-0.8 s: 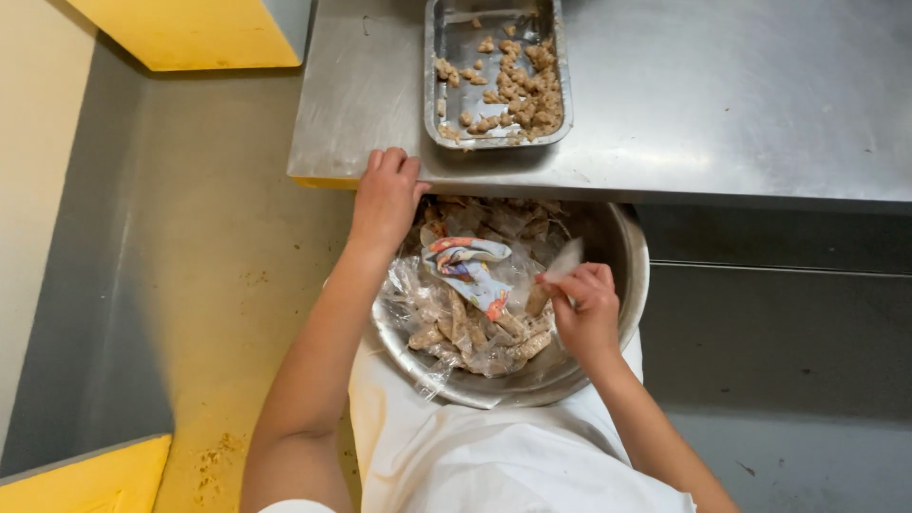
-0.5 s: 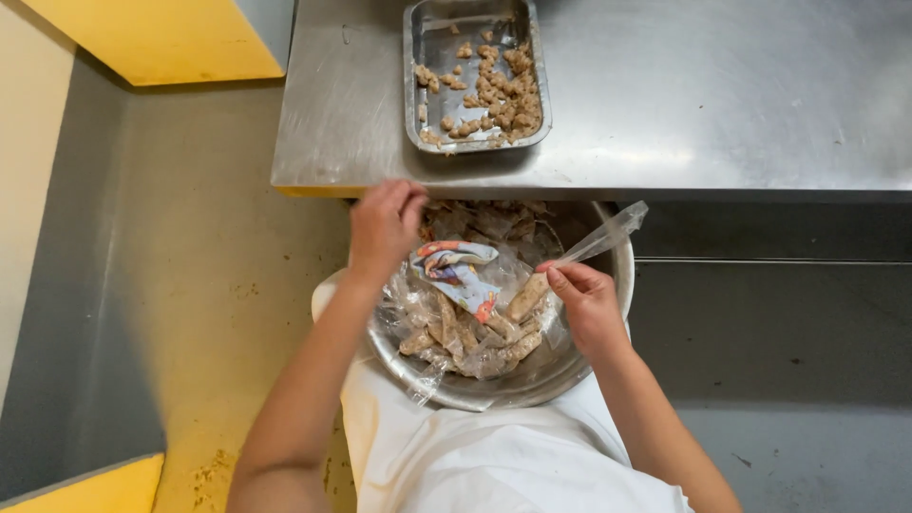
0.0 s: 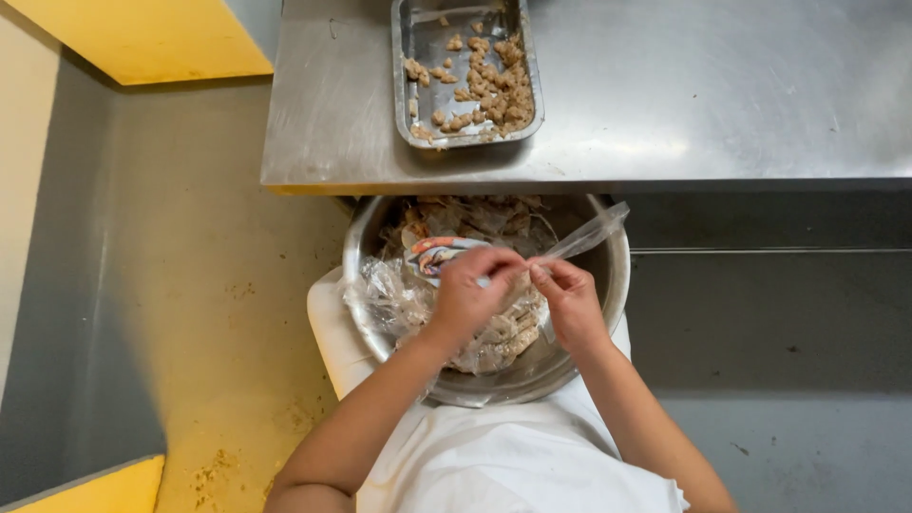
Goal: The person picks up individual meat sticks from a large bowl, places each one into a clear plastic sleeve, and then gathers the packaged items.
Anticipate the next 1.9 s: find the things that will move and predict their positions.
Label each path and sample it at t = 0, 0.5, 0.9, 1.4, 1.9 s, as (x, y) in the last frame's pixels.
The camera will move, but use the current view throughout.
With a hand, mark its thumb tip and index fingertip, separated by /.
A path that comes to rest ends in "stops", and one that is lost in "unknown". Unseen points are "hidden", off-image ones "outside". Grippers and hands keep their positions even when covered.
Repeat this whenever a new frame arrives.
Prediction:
meat stick in clear plastic sleeve: (536, 265) (535, 268) (541, 271) (540, 284) (538, 299)
left hand: (526, 271)/(528, 261) (526, 275)/(529, 270) (402, 160)/(400, 157) (546, 283)/(544, 292) (498, 273)/(508, 289)
right hand: (527, 266)/(525, 261) (533, 266)/(531, 257) (525, 275)/(523, 272) (517, 278)/(518, 273) (550, 284)/(546, 280)

